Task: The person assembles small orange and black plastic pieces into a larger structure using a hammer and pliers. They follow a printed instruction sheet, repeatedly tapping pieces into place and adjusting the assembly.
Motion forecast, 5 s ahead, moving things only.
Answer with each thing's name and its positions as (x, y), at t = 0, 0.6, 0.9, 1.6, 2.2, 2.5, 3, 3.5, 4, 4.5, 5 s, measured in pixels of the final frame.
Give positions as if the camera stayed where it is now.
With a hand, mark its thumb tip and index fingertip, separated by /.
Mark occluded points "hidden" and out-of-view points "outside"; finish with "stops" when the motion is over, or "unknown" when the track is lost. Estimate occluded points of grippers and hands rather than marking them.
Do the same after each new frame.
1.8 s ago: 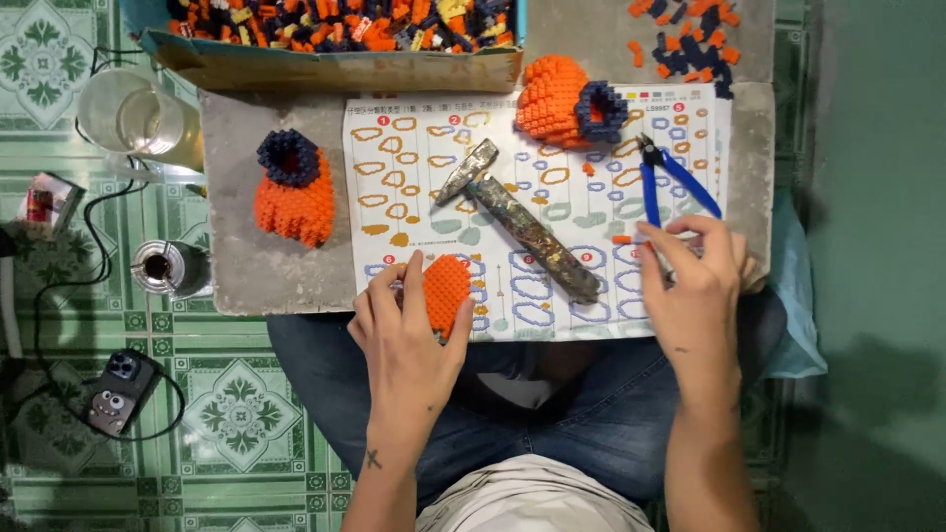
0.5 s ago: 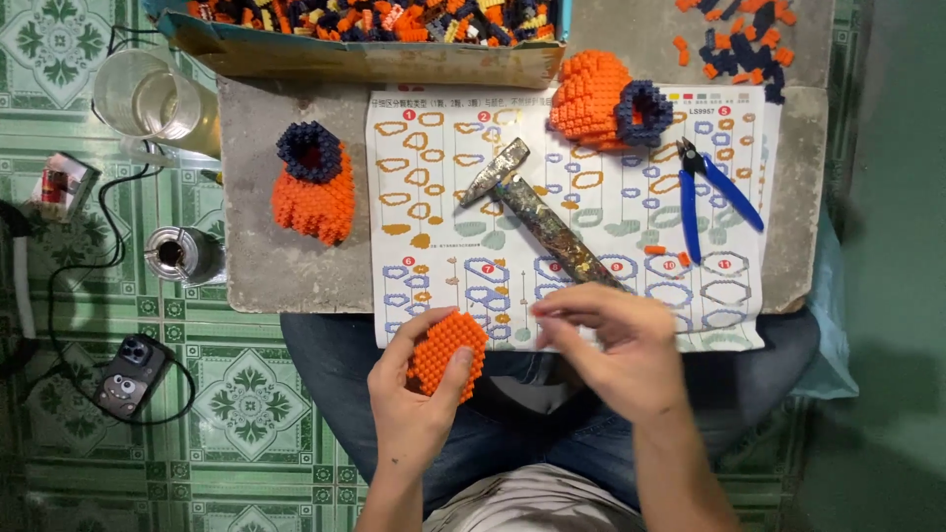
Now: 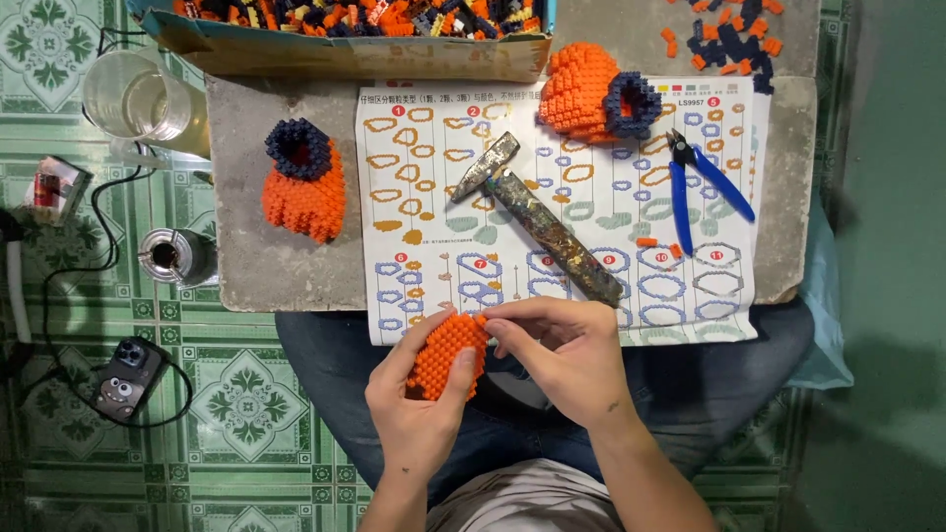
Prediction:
worn metal hammer: (542, 222) (542, 222) (542, 222) (542, 222) (546, 210) (569, 235) (580, 261) (530, 295) (557, 252) (563, 194) (571, 178)
flat orange brick plate: (448, 356) (451, 353) (450, 354) (449, 351) (448, 277) (441, 280) (444, 284) (444, 282) (443, 276) stops
hollow orange and navy brick structure: (303, 182) (303, 182) (303, 182) (303, 182) (303, 182) (303, 182) (303, 182) (303, 182) (303, 182) (303, 182) (282, 164)
left hand: (470, 358)/(449, 314) (474, 355)/(453, 313) (476, 355)/(457, 316) (475, 354)/(456, 314) (464, 278)/(433, 243) (454, 316)/(438, 284) (452, 325)/(441, 286) (453, 323)/(442, 282) (452, 312)/(439, 276) (437, 308)/(426, 272) (335, 207)/(243, 142)
right hand: (493, 334)/(488, 315) (488, 332)/(485, 315) (486, 336)/(484, 319) (486, 337)/(488, 324) (562, 249)/(577, 209) (606, 295)/(603, 241) (598, 316)/(608, 253) (565, 351)/(552, 299) (586, 309)/(577, 263) (590, 269)/(571, 210) (601, 251)/(575, 193)

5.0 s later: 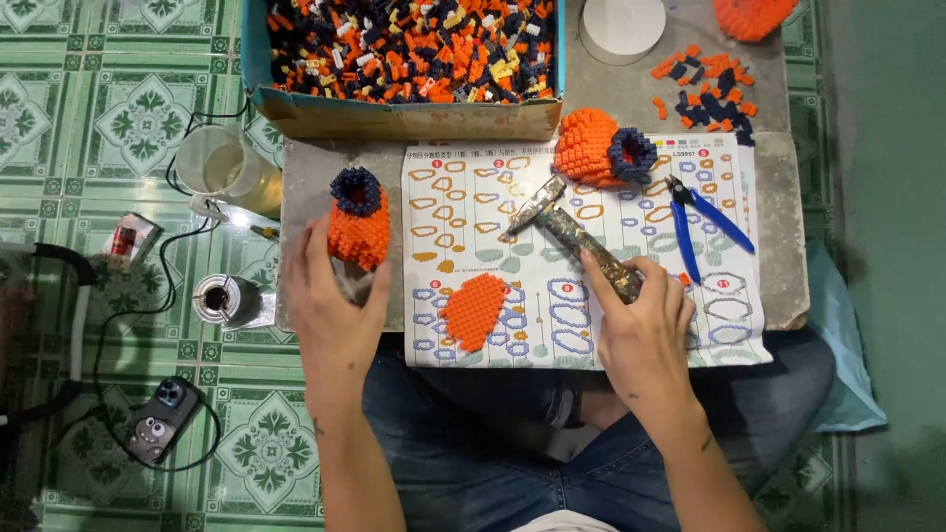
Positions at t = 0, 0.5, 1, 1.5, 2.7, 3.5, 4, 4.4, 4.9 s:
worn metal hammer: (576, 239) (588, 257) stops
flat orange brick plate: (473, 310) (473, 310) (473, 310) (473, 310) (470, 326) (495, 325) (501, 339) (501, 354) (498, 357)
hollow orange and navy brick structure: (358, 220) (336, 264) (442, 410) (495, 408) (409, 396) (403, 390) (402, 388) (400, 381) (396, 368)
left hand: (387, 264)/(328, 214) (373, 279)/(299, 240) (448, 423)/(425, 374) (466, 424)/(462, 375) (385, 423)/(382, 387) (379, 419)/(373, 380) (377, 418)/(371, 376) (376, 412)/(363, 368) (375, 400)/(355, 354)
right hand: (612, 308)/(583, 255) (580, 317)/(563, 279) (478, 454)/(469, 374) (537, 419)/(522, 364) (473, 367)/(457, 308) (513, 353)/(490, 321) (514, 385)/(496, 348) (518, 383)/(503, 356) (518, 384)/(501, 357)

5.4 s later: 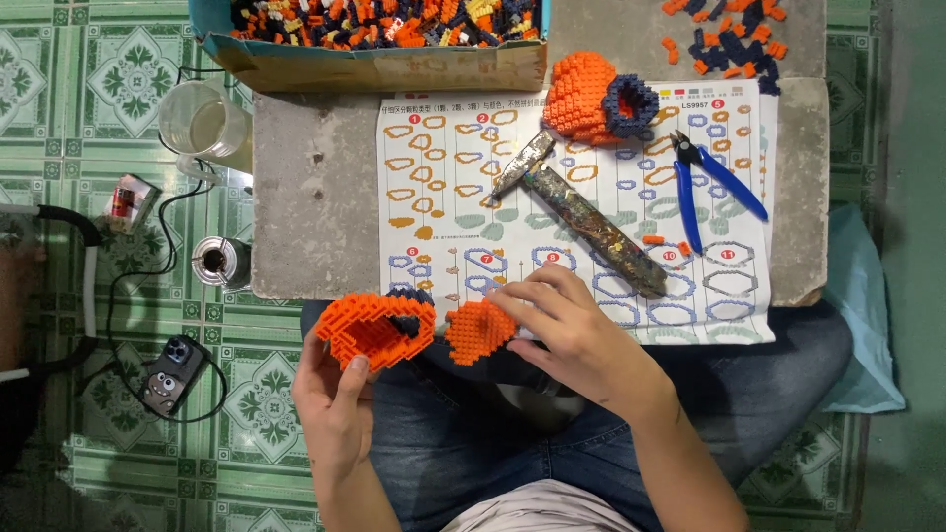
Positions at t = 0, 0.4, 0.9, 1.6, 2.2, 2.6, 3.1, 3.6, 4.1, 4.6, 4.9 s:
worn metal hammer: (584, 217) (584, 217) (584, 217) (584, 217) (584, 217) (584, 217) (584, 217) (584, 217) (572, 205) (572, 193) (591, 233)
flat orange brick plate: (480, 330) (482, 339) (455, 338) (449, 346) (451, 346) (461, 353) (472, 365) (467, 339) (464, 251) (467, 242) (474, 240)
hollow orange and navy brick structure: (377, 330) (380, 325) (431, 318) (446, 325) (446, 327) (454, 335) (466, 342) (456, 320) (452, 257) (455, 252) (462, 250)
left hand: (362, 361)/(341, 318) (370, 357)/(320, 299) (411, 378)/(392, 298) (434, 365)/(395, 310) (442, 364)/(401, 305) (449, 375)/(414, 314) (466, 384)/(434, 324) (446, 350)/(416, 293) (451, 227)/(440, 206) (458, 236)/(455, 214) (503, 286)/(459, 217)
right hand: (514, 349)/(487, 297) (514, 344)/(499, 318) (512, 340)/(498, 317) (500, 351)/(502, 320) (504, 347)/(503, 324) (501, 375)/(512, 338) (504, 377)/(519, 338) (500, 363)/(507, 318) (591, 253)/(598, 212) (606, 245)/(592, 197) (605, 284)/(604, 219)

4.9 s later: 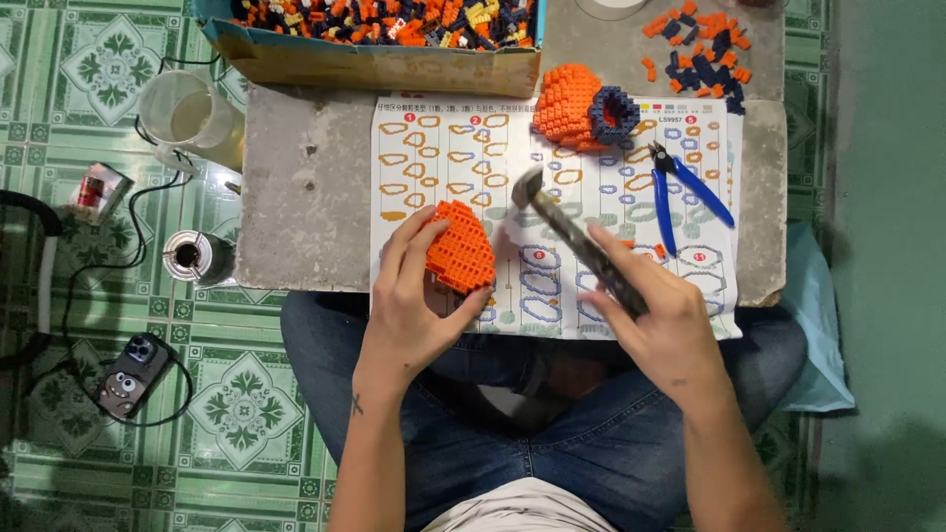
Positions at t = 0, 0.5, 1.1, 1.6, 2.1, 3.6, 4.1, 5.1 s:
worn metal hammer: (576, 241) (547, 303) (557, 303) (552, 287) (542, 255) (585, 269) (529, 285) (541, 342)
flat orange brick plate: (461, 247) (469, 241) (468, 240) (471, 241) (473, 239) (463, 243) (472, 250) (481, 311)
hollow orange and navy brick structure: (451, 256) (459, 252) (457, 252) (461, 253) (464, 251) (448, 248) (454, 252) (460, 302)
left hand: (488, 292)/(449, 223) (494, 288)/(456, 220) (495, 286)/(457, 215) (496, 287)/(460, 217) (491, 293)/(463, 214) (453, 305)/(452, 212) (479, 303)/(436, 211) (476, 338)/(449, 269)
right hand: (586, 291)/(587, 229) (601, 365)/(574, 316) (609, 367)/(588, 320) (596, 346)/(579, 299) (578, 316)/(566, 266) (607, 331)/(612, 269) (538, 358)/(549, 288) (531, 398)/(557, 343)

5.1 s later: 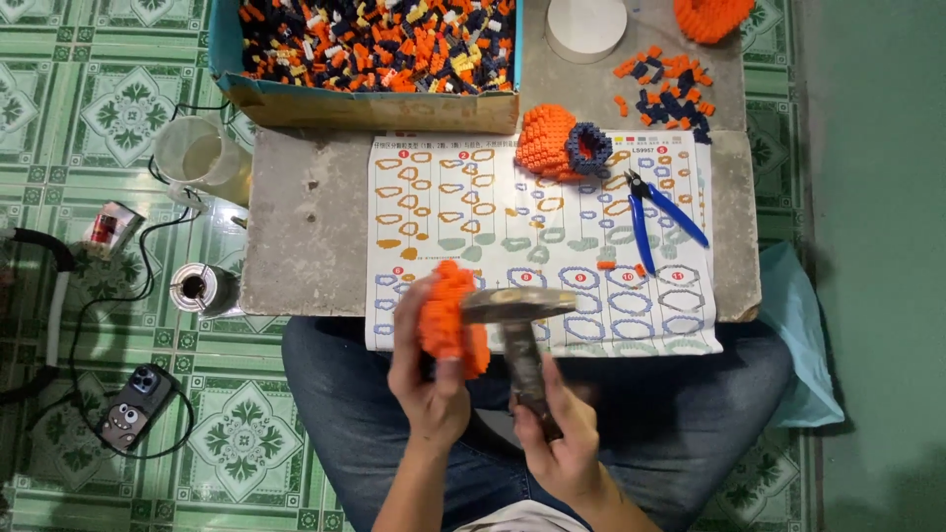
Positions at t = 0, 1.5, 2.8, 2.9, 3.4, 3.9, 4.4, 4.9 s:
worn metal hammer: (523, 355) (574, 366) (535, 260) (516, 259) (503, 257) (501, 263) (514, 269) (514, 269)
flat orange brick plate: (464, 325) (462, 320) (458, 334) (460, 334) (469, 366) (468, 364) (484, 366) (489, 386)
hollow orange and navy brick structure: (445, 318) (440, 315) (436, 330) (437, 336) (454, 355) (454, 354) (478, 355) (489, 371)
left hand: (461, 350)/(434, 288) (437, 343)/(428, 278) (459, 376)/(409, 314) (466, 375)/(424, 314) (456, 393)/(442, 327) (436, 372)/(443, 318) (462, 374)/(463, 321) (470, 399)/(469, 337)
right hand: (518, 412)/(538, 355) (552, 423)/(595, 373) (554, 315)/(550, 272) (539, 321)/(527, 268) (530, 308)/(525, 262) (533, 316)/(527, 272) (497, 399)/(512, 343) (512, 415)/(514, 354)

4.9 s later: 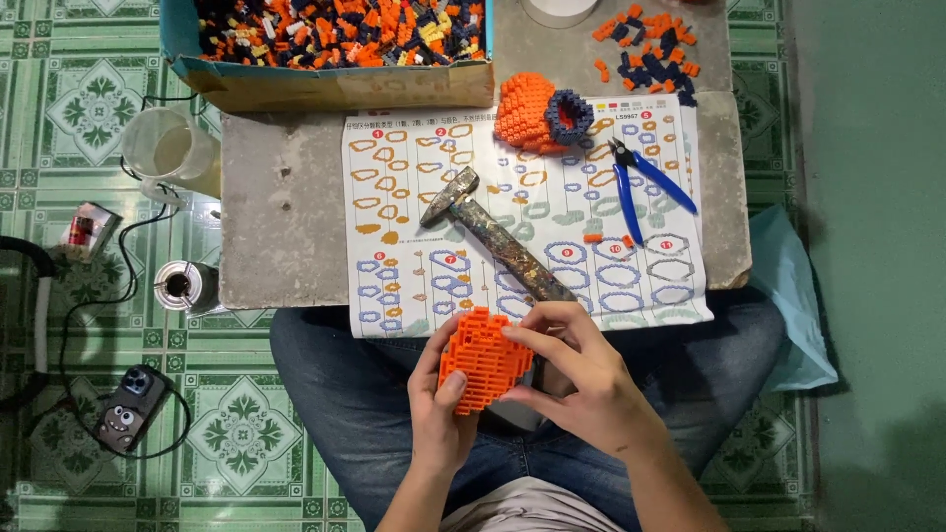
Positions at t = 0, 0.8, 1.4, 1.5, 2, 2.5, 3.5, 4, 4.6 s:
flat orange brick plate: (482, 366) (487, 395) (487, 400) (487, 397) (489, 387) (486, 381) (496, 363) stops
hollow orange and navy brick structure: (482, 352) (484, 380) (482, 385) (482, 384) (489, 373) (486, 367) (497, 353) stops
left hand: (463, 380)/(461, 318) (483, 393)/(477, 353) (490, 399)/(478, 355) (491, 401)/(473, 352) (487, 393)/(476, 347) (474, 379)/(468, 342) (483, 391)/(464, 323) (485, 400)/(464, 334) (485, 407)/(466, 339)
right hand: (506, 395)/(505, 334) (499, 394)/(487, 352) (489, 406)/(479, 364) (487, 401)/(477, 357) (496, 382)/(489, 349) (509, 378)/(500, 332) (530, 360)/(518, 318) (521, 382)/(517, 315) (519, 398)/(523, 325)

